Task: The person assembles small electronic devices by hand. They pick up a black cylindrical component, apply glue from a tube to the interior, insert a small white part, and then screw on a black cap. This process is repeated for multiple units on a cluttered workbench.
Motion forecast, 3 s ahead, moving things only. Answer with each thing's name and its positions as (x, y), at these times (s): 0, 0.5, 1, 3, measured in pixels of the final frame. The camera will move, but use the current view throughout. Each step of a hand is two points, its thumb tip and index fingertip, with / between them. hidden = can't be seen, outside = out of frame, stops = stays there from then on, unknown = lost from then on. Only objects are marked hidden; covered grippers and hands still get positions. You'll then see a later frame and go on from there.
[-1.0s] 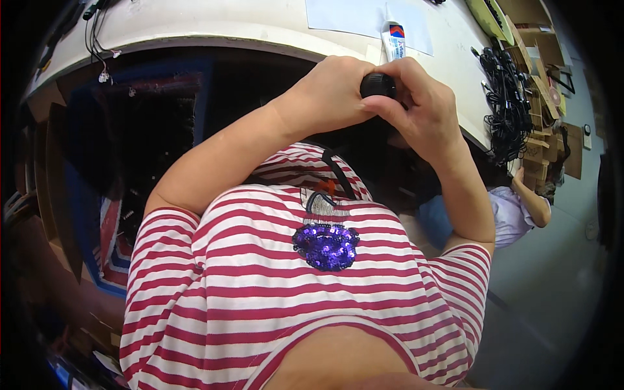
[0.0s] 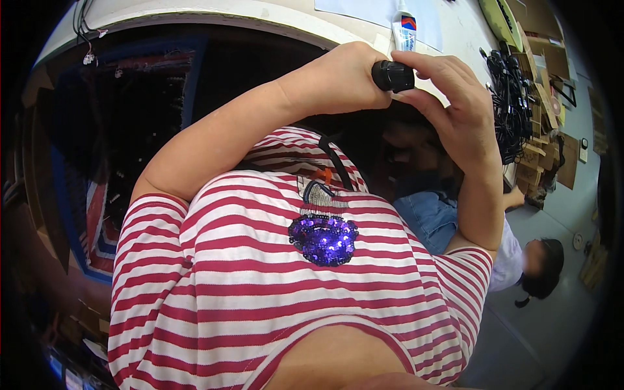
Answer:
black cylindrical component with cap: (392, 76) (391, 77) (392, 79) (415, 58)
left hand: (389, 99)/(381, 89) (391, 101)/(383, 89) (387, 101)/(384, 94) (417, 80)/(413, 65)
right hand: (404, 94)/(404, 57) (396, 96)/(403, 63) (390, 103)/(413, 81) (414, 90)/(427, 57)

